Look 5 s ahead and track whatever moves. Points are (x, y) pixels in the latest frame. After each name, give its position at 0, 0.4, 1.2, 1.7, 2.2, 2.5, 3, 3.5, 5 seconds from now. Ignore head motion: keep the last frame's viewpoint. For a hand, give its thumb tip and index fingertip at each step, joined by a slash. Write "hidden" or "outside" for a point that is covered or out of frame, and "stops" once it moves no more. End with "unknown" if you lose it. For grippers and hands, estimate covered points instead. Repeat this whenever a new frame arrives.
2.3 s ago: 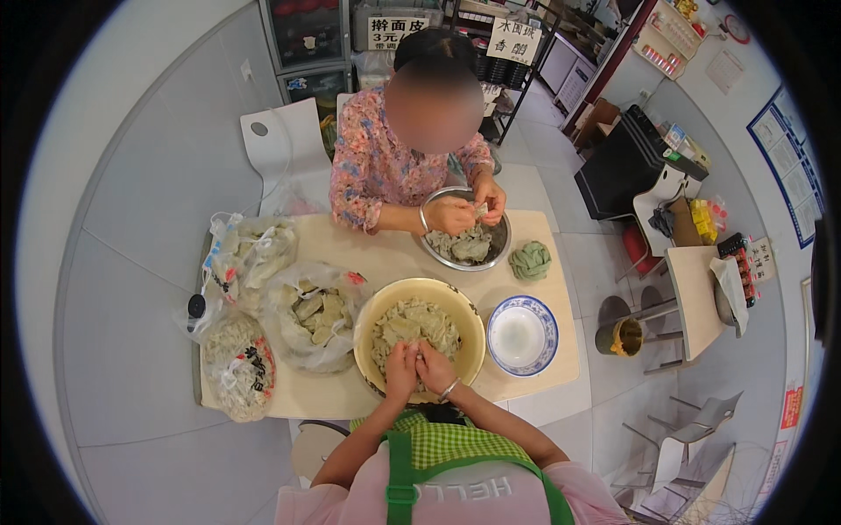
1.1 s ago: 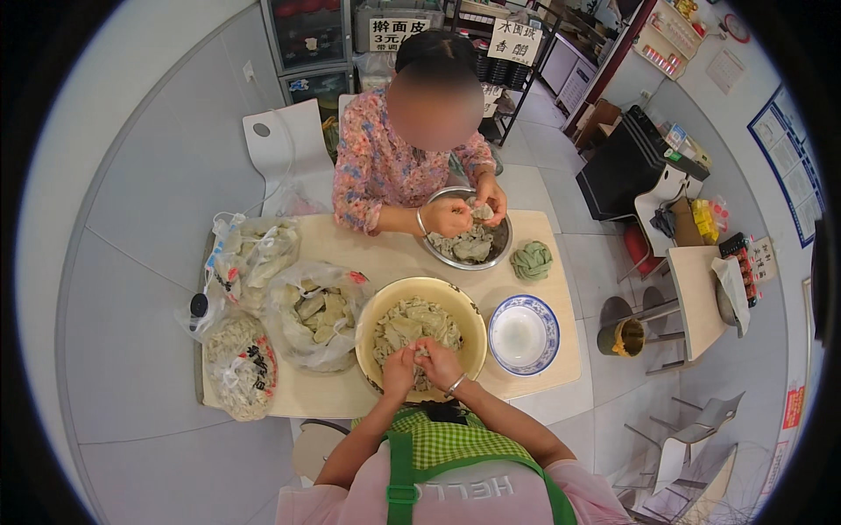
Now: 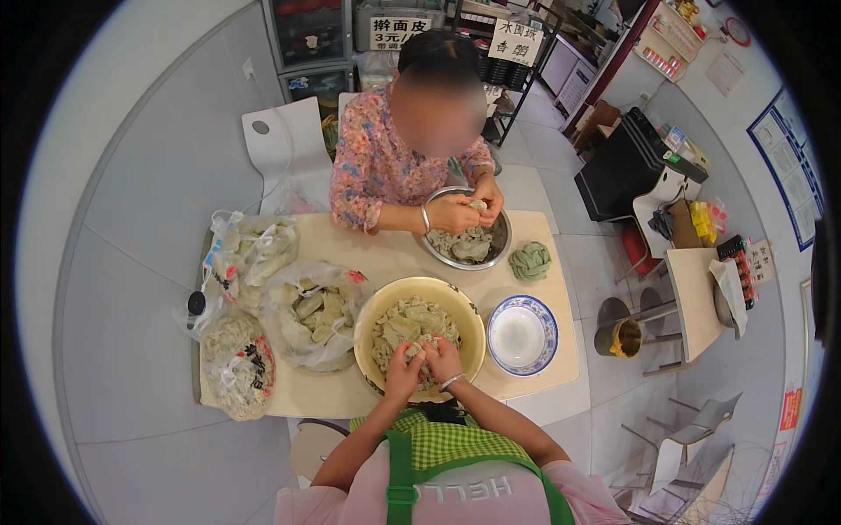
left hand: (423, 353)/(414, 347) (423, 355)/(414, 347) (424, 348)/(416, 367) (418, 353)/(415, 362) (414, 350)/(423, 346) (415, 358)/(416, 356) (414, 353)/(415, 353) (407, 361)/(403, 350) (409, 361)/(405, 358)
right hand: (425, 343)/(426, 342) (435, 330)/(431, 343) (426, 352)/(431, 353) (430, 352)/(431, 341) (424, 361)/(422, 346) (443, 352)/(438, 344) (442, 354)/(435, 338) (422, 354)/(421, 343) (445, 362)/(444, 354)

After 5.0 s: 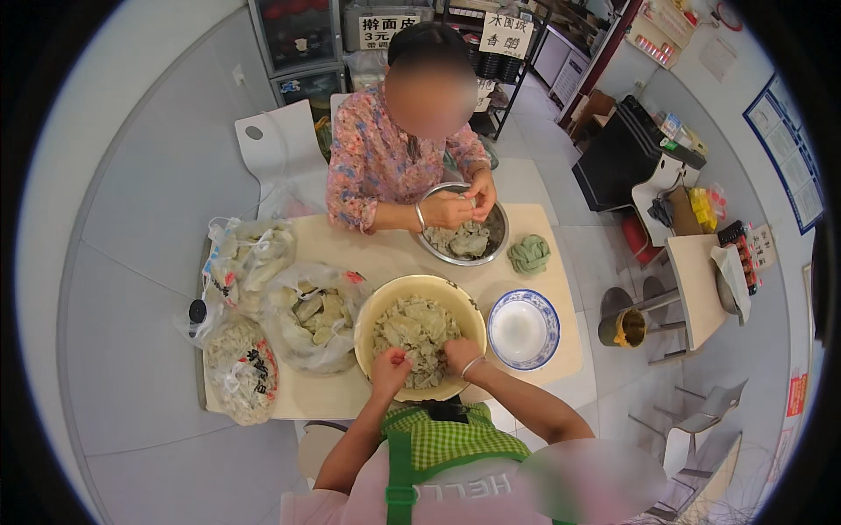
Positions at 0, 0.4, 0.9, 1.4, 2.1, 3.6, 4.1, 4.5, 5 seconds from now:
pale green dough pieces: (423, 358) (420, 355) (418, 354) (414, 354) (427, 349) (418, 343) (417, 329) (422, 333) (411, 344)
left hand: (410, 359)/(407, 356) (405, 355)/(405, 350) (410, 352)/(411, 349) (416, 354)/(411, 350) (426, 355)/(422, 354) (414, 351)/(406, 344) (404, 337)/(392, 319) (422, 342)/(418, 325) (405, 332)/(404, 333)
right hand: (447, 358)/(446, 351) (443, 353)/(443, 343) (425, 354)/(428, 347) (418, 355)/(425, 354) (437, 351)/(435, 349) (434, 346)/(426, 329) (437, 325)/(447, 307) (425, 337)/(428, 334) (413, 342)/(420, 352)

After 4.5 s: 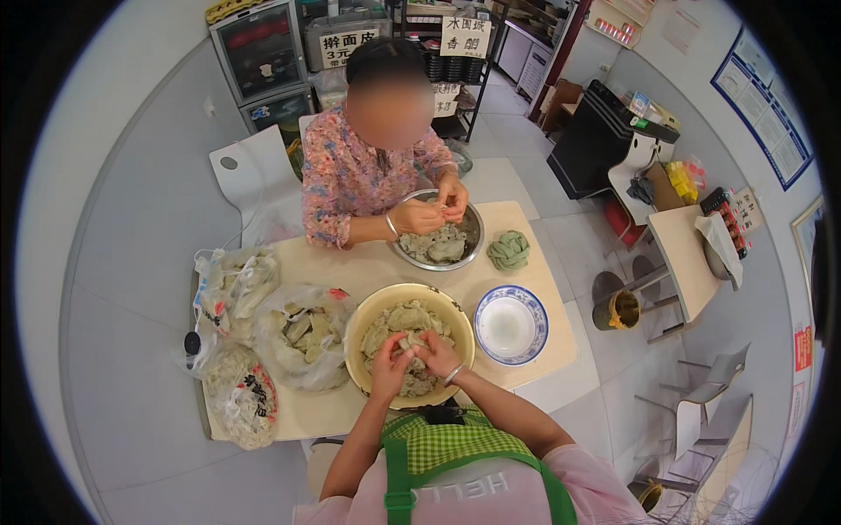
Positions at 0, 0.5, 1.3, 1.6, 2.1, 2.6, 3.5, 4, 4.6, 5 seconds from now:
pale green dough pieces: (410, 341) (400, 354) (411, 350) (404, 360) (409, 359) (406, 359) (405, 361) (412, 353) (405, 350) (400, 355)
left hand: (410, 350)/(405, 334) (393, 342)/(392, 343) (410, 358)/(401, 342) (406, 359)/(400, 353) (413, 362)/(407, 356) (406, 354)/(404, 353) (393, 348)/(400, 360) (397, 351)/(400, 354) (406, 350)/(404, 352) (387, 349)/(395, 357)
right hand: (414, 346)/(417, 342) (402, 351)/(411, 360) (414, 356)/(411, 351) (408, 362)/(419, 362) (423, 347)/(430, 355) (409, 362)/(413, 367) (398, 366)/(403, 357) (419, 342)/(416, 340) (407, 346)/(408, 346) (402, 358)/(404, 350)

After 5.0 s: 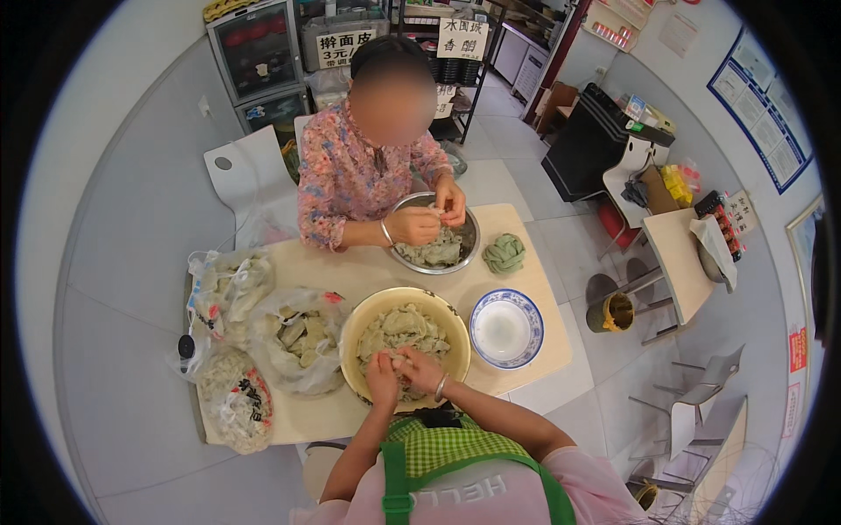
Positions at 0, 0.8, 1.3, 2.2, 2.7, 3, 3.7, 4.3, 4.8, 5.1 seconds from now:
pale green dough pieces: (397, 358) (411, 360) (411, 360) (407, 364) (412, 356) (417, 360) (402, 362) (404, 363) (409, 354) (423, 360)
left hand: (384, 352)/(392, 360) (407, 360)/(407, 362) (405, 361)/(402, 361) (405, 360)/(403, 360) (409, 358)/(409, 372) (411, 364)/(408, 373) (388, 353)/(393, 357) (413, 361)/(407, 358) (406, 358)/(406, 359) (422, 369)/(414, 367)
right hand: (398, 361)/(400, 353) (406, 362)/(413, 369) (413, 361)/(415, 357) (410, 375)/(415, 371) (413, 357)/(412, 352) (426, 344)/(423, 346) (410, 366)/(406, 352) (411, 358)/(412, 358) (422, 342)/(421, 345) (425, 341)/(427, 344)

